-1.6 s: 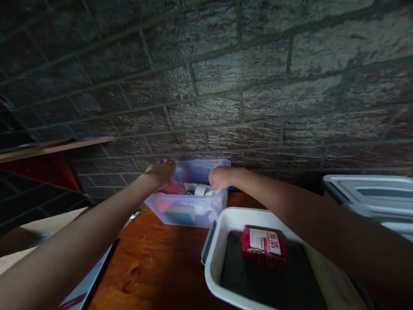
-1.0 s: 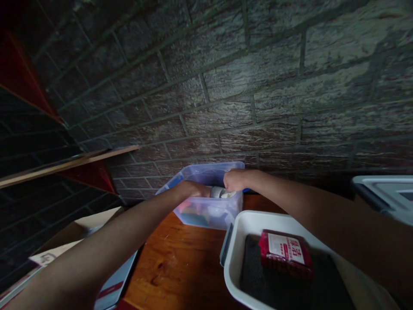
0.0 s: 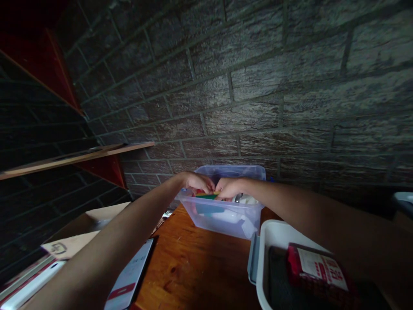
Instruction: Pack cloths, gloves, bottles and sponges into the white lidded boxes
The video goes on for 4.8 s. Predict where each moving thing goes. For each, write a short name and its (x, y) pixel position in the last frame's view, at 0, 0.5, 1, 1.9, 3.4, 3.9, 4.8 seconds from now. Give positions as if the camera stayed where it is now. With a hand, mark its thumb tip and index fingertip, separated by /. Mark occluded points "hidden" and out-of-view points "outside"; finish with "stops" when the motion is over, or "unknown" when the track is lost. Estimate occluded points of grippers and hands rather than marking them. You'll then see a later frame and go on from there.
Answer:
yellow and green sponge: (208, 196) (249, 153) (312, 138) outside (360, 233) (379, 238) (382, 232)
left hand: (214, 195)/(215, 193) (244, 154)/(244, 152) (302, 134)/(293, 142) (406, 254)/(369, 201) (329, 202)/(326, 200) (385, 272)/(356, 211) (352, 231)/(341, 205)

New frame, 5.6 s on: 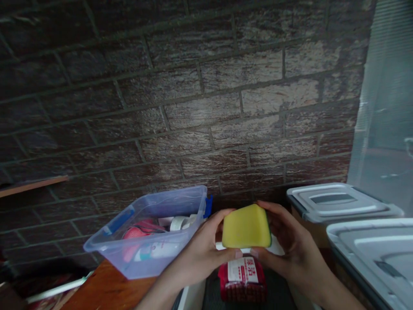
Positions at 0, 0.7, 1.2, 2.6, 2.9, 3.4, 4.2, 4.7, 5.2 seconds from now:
yellow and green sponge: (247, 227) (240, 226) (245, 223) (237, 225) (241, 235) (243, 227) (249, 218) (250, 225) (248, 223)
left hand: (245, 258)/(241, 214) (224, 227)/(231, 202) (221, 219)/(231, 214) (220, 209)/(228, 208) (226, 215)/(231, 220) (230, 220)/(233, 220) (221, 212)/(232, 216) (234, 236)/(235, 214) (236, 247)/(232, 206)
right hand: (255, 249)/(261, 205) (256, 253)/(251, 209) (262, 233)/(255, 212) (259, 239)/(256, 205) (262, 230)/(253, 217) (264, 224)/(256, 210) (261, 229)/(257, 218) (262, 231)/(259, 212) (263, 236)/(262, 200)

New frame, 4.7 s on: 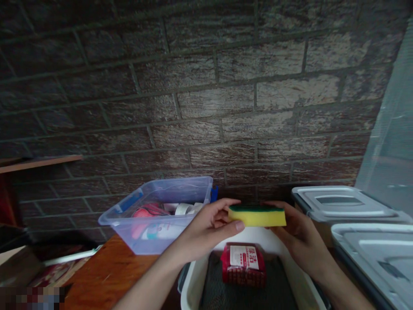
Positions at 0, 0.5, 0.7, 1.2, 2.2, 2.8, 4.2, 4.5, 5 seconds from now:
yellow and green sponge: (257, 215) (255, 213) (256, 214) (257, 224) (259, 240) (257, 228) (261, 228) (254, 224) (246, 244)
left hand: (242, 222)/(242, 204) (242, 233)/(240, 196) (247, 240)/(243, 196) (256, 237)/(252, 207) (248, 217)/(260, 216) (248, 226)/(251, 216) (255, 250)/(250, 207) (242, 219)/(246, 208) (232, 243)/(236, 221)
right hand: (268, 222)/(266, 204) (269, 226)/(270, 193) (267, 229)/(270, 195) (263, 239)/(262, 201) (270, 221)/(260, 227) (265, 235)/(260, 214) (274, 213)/(263, 206) (271, 229)/(260, 211) (262, 251)/(252, 225)

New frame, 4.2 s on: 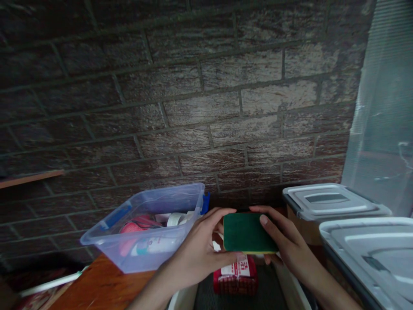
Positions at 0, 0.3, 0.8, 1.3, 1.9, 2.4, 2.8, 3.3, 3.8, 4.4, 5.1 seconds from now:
yellow and green sponge: (250, 233) (243, 231) (235, 255) (226, 283) (240, 279) (234, 280) (235, 286) (234, 298) (236, 308) (234, 300) (230, 304)
left hand: (244, 258)/(238, 213) (230, 227)/(235, 214) (220, 254)/(225, 228) outside/(230, 264) (222, 273)/(223, 252) (217, 282)/(222, 274) (222, 293)/(227, 285) (218, 291)/(225, 293) (222, 281)/(230, 279) (225, 307)/(235, 277) (212, 309)/(218, 288)
right hand: (262, 217)/(252, 210) (259, 234)/(250, 216) (251, 258)/(242, 232) outside/(232, 253) (253, 266)/(245, 254) (257, 292)/(244, 275) (259, 300)/(243, 277) (255, 295)/(247, 288) (259, 308)/(246, 286) (260, 304)/(250, 290) (253, 307)/(253, 291)

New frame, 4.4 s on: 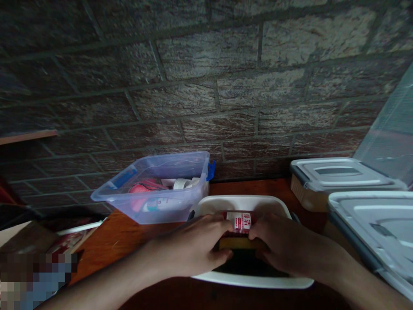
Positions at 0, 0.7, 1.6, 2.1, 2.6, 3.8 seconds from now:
yellow and green sponge: (239, 251) (235, 253) (237, 250) (238, 250) (239, 250) (252, 255)
left hand: (231, 255)/(240, 233) (218, 255)/(223, 241) (207, 263)/(206, 263) (223, 256)/(229, 244) (219, 251)/(225, 240) (227, 208)/(232, 205)
right hand: (262, 254)/(252, 243) (255, 255)/(255, 244) (257, 256)/(256, 242) (259, 247)/(257, 254) (266, 246)/(259, 243) (278, 210)/(271, 195)

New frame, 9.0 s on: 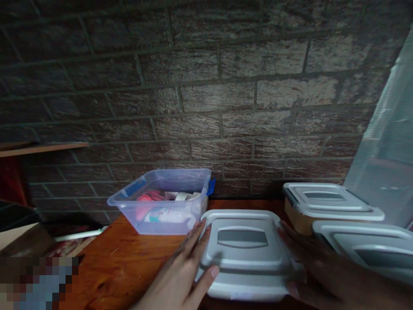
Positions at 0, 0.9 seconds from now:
left hand: (211, 273)/(213, 228) (210, 235)/(214, 232)
right hand: (309, 290)/(282, 241) (279, 235)/(280, 236)

